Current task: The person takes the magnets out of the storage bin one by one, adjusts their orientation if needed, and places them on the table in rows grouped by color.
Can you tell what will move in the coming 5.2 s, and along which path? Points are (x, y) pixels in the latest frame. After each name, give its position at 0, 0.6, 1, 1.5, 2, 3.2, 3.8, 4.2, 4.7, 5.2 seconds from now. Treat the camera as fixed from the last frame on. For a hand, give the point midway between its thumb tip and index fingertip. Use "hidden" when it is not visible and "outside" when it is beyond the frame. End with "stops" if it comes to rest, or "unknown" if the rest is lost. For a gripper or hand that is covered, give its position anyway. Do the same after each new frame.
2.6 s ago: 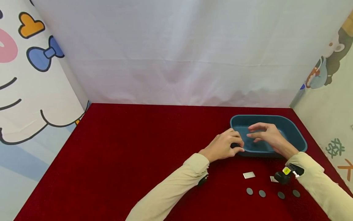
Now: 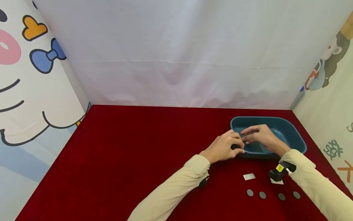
round dark gray magnet: (244, 136) (255, 137) (264, 140) (279, 148) (288, 157) (302, 182) (309, 185) (311, 187) (313, 189) hidden
right hand: (237, 134) (246, 134) (256, 138) (271, 145) (278, 154) (290, 178) (295, 180) (298, 183) (301, 185) (299, 181)

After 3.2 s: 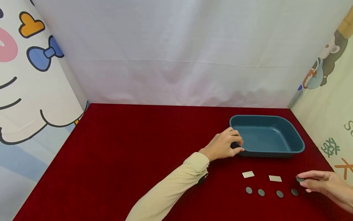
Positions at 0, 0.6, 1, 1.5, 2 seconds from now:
round dark gray magnet: (300, 179) (306, 182) (309, 185) (310, 186) hidden
right hand: (288, 175) (293, 177) (296, 180) (299, 183) (297, 179)

